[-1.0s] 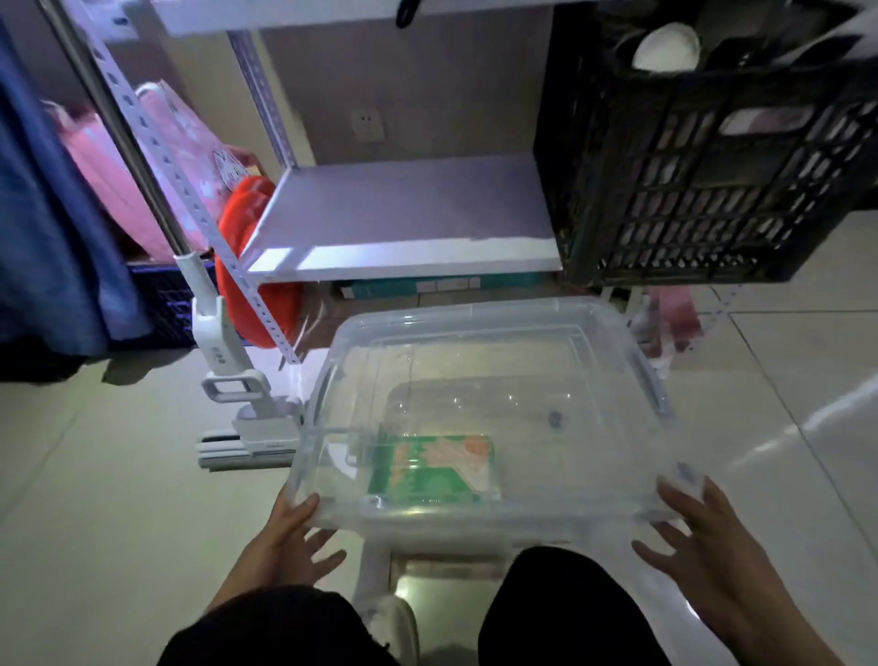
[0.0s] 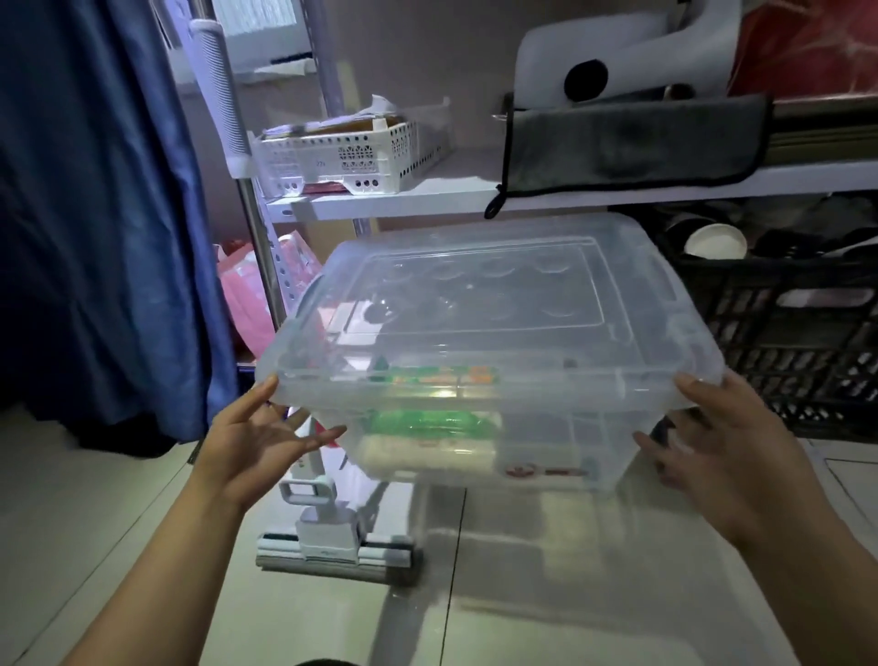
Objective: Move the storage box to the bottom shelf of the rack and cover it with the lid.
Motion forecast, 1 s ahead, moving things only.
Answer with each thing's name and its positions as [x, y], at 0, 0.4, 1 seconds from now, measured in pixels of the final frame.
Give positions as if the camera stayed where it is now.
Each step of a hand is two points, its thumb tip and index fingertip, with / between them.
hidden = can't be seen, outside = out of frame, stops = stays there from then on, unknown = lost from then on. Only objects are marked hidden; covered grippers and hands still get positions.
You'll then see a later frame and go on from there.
clear plastic storage box with lid: [487, 354] [489, 334] [481, 309]
left hand: [287, 379]/[310, 361] [357, 395]/[345, 351] [410, 325]/[399, 296]
right hand: [669, 379]/[671, 350] [624, 403]/[662, 348] [564, 376]/[564, 307]

